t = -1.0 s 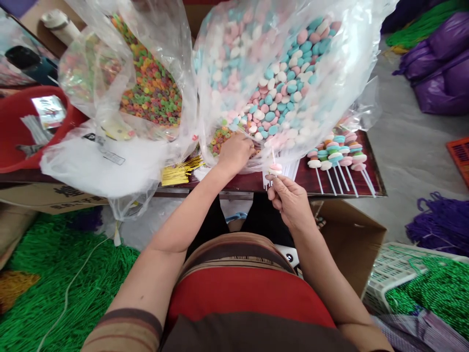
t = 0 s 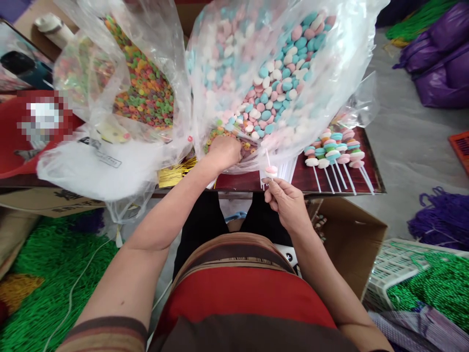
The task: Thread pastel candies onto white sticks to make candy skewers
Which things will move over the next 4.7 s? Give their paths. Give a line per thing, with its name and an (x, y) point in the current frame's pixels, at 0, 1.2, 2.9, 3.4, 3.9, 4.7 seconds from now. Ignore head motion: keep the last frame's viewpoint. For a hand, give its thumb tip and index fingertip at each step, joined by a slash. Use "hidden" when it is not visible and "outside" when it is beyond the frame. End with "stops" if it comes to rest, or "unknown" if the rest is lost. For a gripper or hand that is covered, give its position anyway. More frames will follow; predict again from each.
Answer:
white stick with stacked pastel candies: (271, 171) (247, 161) hidden (244, 149) (235, 156) (281, 147)
small orange candy ring: hidden (237, 145) (237, 144) (239, 141) (252, 140) (281, 139)
right hand: (267, 178)/(261, 183) (245, 167)/(242, 177) unknown

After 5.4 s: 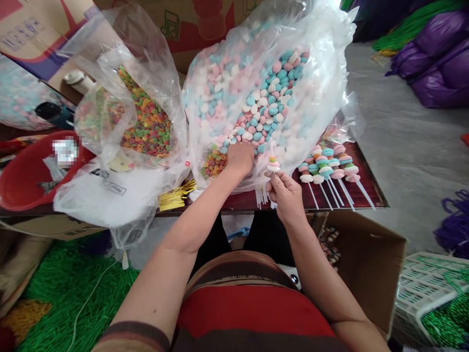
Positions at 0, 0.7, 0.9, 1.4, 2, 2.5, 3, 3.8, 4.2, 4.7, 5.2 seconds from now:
white stick with stacked pastel candies: (273, 166) (257, 146) (252, 153) (244, 171) (247, 164) (254, 181) (249, 201) (249, 195) (276, 185) (277, 187) (269, 186)
white macaron candy half: hidden (240, 150) (221, 160) (222, 173) (235, 180) (227, 177) (230, 174) (247, 185) (275, 173) (275, 174) (266, 174)
blue macaron candy half: hidden hidden hidden hidden (238, 180) (231, 178) (233, 178) (248, 188) (275, 177) (276, 178) (267, 178)
small orange candy ring: (273, 159) (256, 138) (248, 148) (239, 168) (244, 156) (251, 174) (245, 195) (265, 186) (276, 181) (277, 183) (268, 183)
left hand: (252, 152)/(252, 152) (241, 159)/(239, 157) (221, 160)/(220, 155) (222, 172)/(220, 168) (237, 177)/(241, 172) (233, 174)/(232, 168) (234, 174)/(231, 170) (242, 195)/(254, 186) (239, 167)/(244, 171) (238, 172)/(239, 174) (247, 171)/(249, 171)
right hand: (270, 171)/(265, 177) (252, 151)/(255, 162) (249, 162)/(251, 170) (244, 182)/(242, 181) (237, 176)/(244, 177) (250, 191)/(245, 193) (253, 211)/(246, 216) (247, 197)/(247, 206) (273, 191)/(270, 196) (274, 192)/(268, 197) (265, 192)/(261, 198)

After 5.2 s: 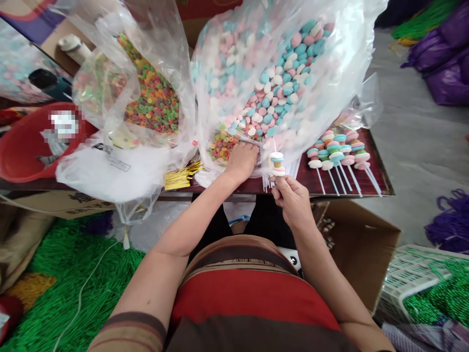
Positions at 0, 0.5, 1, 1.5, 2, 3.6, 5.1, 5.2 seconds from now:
white stick with stacked pastel candies: (278, 168) (267, 171) (262, 175) (261, 173) (263, 171) (269, 120) (265, 138) (267, 142)
white macaron candy half: (276, 155) (261, 159) (256, 164) (255, 161) (258, 160) hidden (265, 124) (266, 129)
blue macaron candy half: (277, 159) (262, 163) (258, 167) (257, 165) (260, 164) hidden (265, 128) (266, 133)
white macaron candy half: hidden hidden hidden hidden hidden (244, 141) (247, 153) (244, 152)
small orange candy ring: (278, 164) (265, 168) (261, 172) (259, 169) (262, 168) hidden (265, 134) (267, 139)
left hand: (254, 154)/(255, 156) (251, 145)/(248, 145) (251, 145)/(246, 146) (244, 147)/(244, 147) (251, 157)/(250, 156) (244, 141)/(242, 138) (258, 149)/(254, 152) (254, 147)/(250, 151)
right hand: (275, 173)/(269, 181) (266, 176)/(259, 184) (264, 182)/(255, 188) (261, 180)/(254, 186) (263, 179)/(257, 185) (272, 125)/(269, 123) (253, 147)/(252, 154) (261, 153)/(253, 159)

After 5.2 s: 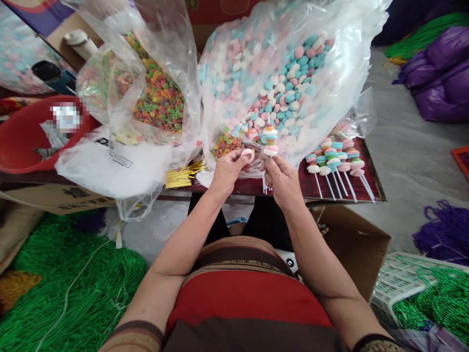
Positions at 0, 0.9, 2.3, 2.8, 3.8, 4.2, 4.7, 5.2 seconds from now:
white stick with stacked pastel candies: (270, 145) (260, 178) (352, 158) (356, 159) stops
white plastic stick: hidden hidden hidden hidden (275, 203) (286, 187) (281, 181) (273, 179)
white macaron candy half: (270, 132) (256, 168) hidden hidden hidden hidden hidden hidden
blue macaron candy half: (270, 136) (257, 171) hidden hidden hidden hidden hidden hidden
small orange candy ring: (270, 142) (260, 175) hidden hidden hidden hidden hidden hidden
left hand: (257, 149)/(252, 152) (253, 156)/(254, 153) (260, 156)/(260, 152) (258, 169)/(265, 168) (274, 171)/(277, 176) (255, 149)/(258, 150) (249, 151)/(249, 156) (247, 145)/(246, 154)
right hand: (264, 155)/(255, 161) (261, 187)/(253, 196) (354, 166)/(349, 165) (280, 170)/(286, 169) (274, 209)/(273, 209) (281, 172)/(274, 174) (277, 166)/(270, 169) (265, 166)/(261, 160)

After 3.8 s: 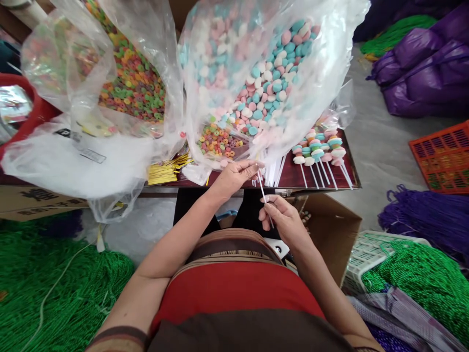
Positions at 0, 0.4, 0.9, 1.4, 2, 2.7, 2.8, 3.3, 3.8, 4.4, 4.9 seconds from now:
white plastic stick: (264, 196) (274, 179) (269, 173) (262, 172) (255, 160) (391, 75) (372, 83) (337, 117) (293, 159) (281, 164) (278, 129)
left hand: (263, 164)/(265, 168) (243, 141)/(246, 143) (237, 144)/(238, 148) (235, 137)/(234, 147) (241, 146)/(236, 159) (227, 150)/(230, 149) (226, 150)/(228, 148) (228, 150)/(228, 149) (233, 140)/(238, 142) (239, 132)/(242, 133) (243, 133)/(247, 131)
right hand: (263, 201)/(262, 201) (269, 163)/(262, 166) (265, 158)/(258, 161) (253, 159)/(249, 152) (240, 145)/(237, 148) (367, 78)/(361, 83) (355, 84)/(349, 90) unknown

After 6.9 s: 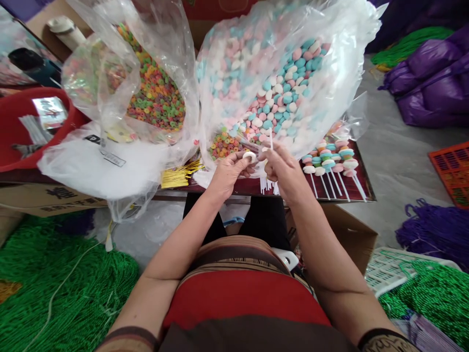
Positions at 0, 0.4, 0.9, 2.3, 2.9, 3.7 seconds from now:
white plastic stick: (273, 156) (267, 190) (276, 190) (272, 190) (262, 192) (271, 174)
blue macaron candy half: (248, 158) (246, 159) (248, 163) (252, 169) (250, 169) (271, 170)
white macaron candy half: (250, 155) (247, 157) (250, 160) (254, 166) (252, 171) (271, 176)
left hand: (256, 154)/(251, 156) (254, 158)/(246, 154) (258, 159)/(247, 157) (258, 169)/(252, 167) (252, 172)/(253, 171) (233, 151)/(233, 154)
right hand: (265, 150)/(257, 149) (260, 180)/(249, 174) (267, 174)/(255, 174) (266, 187)/(256, 191) (259, 195)/(251, 200) (268, 178)/(257, 182)

